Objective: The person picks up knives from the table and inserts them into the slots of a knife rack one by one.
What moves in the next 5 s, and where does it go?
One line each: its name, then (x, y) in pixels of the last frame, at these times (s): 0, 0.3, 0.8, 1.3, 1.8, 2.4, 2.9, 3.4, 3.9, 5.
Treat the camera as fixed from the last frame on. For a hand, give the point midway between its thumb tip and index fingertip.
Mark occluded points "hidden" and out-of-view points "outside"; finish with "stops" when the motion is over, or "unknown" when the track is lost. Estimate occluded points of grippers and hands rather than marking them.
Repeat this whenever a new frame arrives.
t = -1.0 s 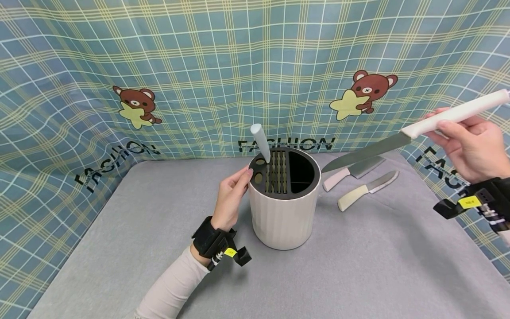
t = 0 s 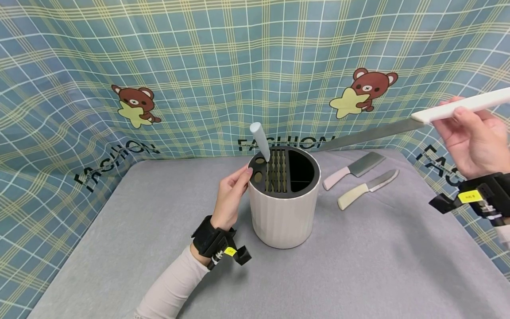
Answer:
large white-handled knife: (415, 119) (412, 116) (394, 116) (376, 115) (365, 114) (358, 109) (351, 95) (339, 86) (320, 93) (290, 132)

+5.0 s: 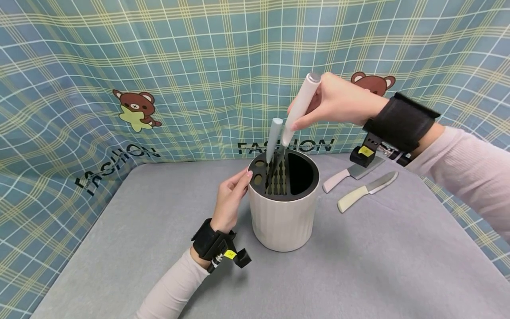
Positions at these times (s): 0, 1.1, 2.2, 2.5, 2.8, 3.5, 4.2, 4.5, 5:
large white-handled knife: (288, 135) (279, 150) (274, 157) stops
right hand: (293, 123) (284, 143) (276, 151) (275, 153) (280, 149) (315, 148) (333, 161) (339, 168) (346, 182)

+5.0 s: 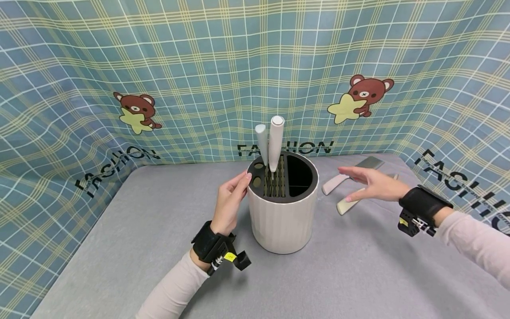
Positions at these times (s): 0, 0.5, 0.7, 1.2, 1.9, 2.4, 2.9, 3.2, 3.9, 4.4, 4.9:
cream-handled knife: (356, 199) (356, 199) (356, 199) (356, 199) (355, 198) (352, 199) (350, 200) (349, 201) (349, 202) (348, 197) (346, 191)
right hand: (345, 184) (349, 195) (350, 198) (351, 203) (351, 206) (350, 206) (349, 206) (350, 207) (350, 204) (352, 198) (351, 191)

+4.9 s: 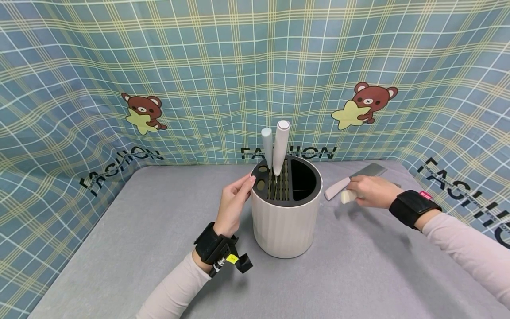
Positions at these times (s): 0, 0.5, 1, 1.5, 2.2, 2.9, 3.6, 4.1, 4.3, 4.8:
cream-handled knife: (352, 195) (351, 189) (354, 182) (360, 174) (366, 167) (362, 167) (365, 163) (369, 161) (371, 159) (375, 155)
right hand: (354, 197) (353, 191) (353, 184) (355, 176) (364, 164) (372, 156) (381, 150) (393, 148) (397, 147) (405, 143)

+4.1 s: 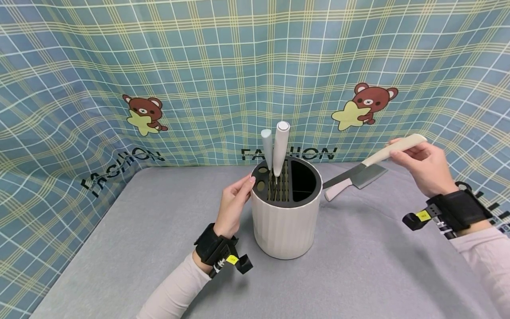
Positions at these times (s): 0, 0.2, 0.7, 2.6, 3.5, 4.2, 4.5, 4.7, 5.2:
cream-handled knife: (369, 161) (371, 160) (375, 155) (381, 147) (367, 152) (360, 152) (360, 149) (359, 147) (356, 140)
right hand: (393, 149) (397, 148) (405, 144) (418, 138) (402, 137) (396, 133) (395, 130) (395, 126) (390, 114)

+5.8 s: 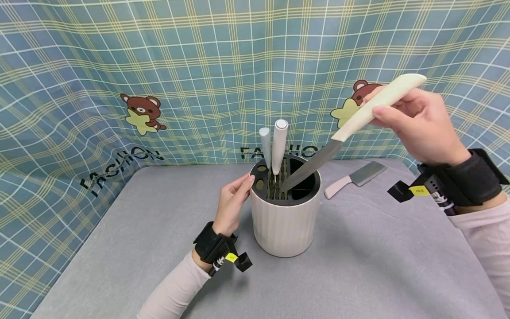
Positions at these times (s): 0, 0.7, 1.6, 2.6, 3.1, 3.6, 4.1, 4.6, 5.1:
cream-handled knife: (345, 132) (339, 133) (327, 141) (300, 163) (291, 171) (287, 176) (287, 175) (287, 175) (283, 179)
right hand: (374, 105) (362, 104) (348, 115) (314, 146) (303, 156) (296, 162) (296, 161) (299, 162) (301, 162)

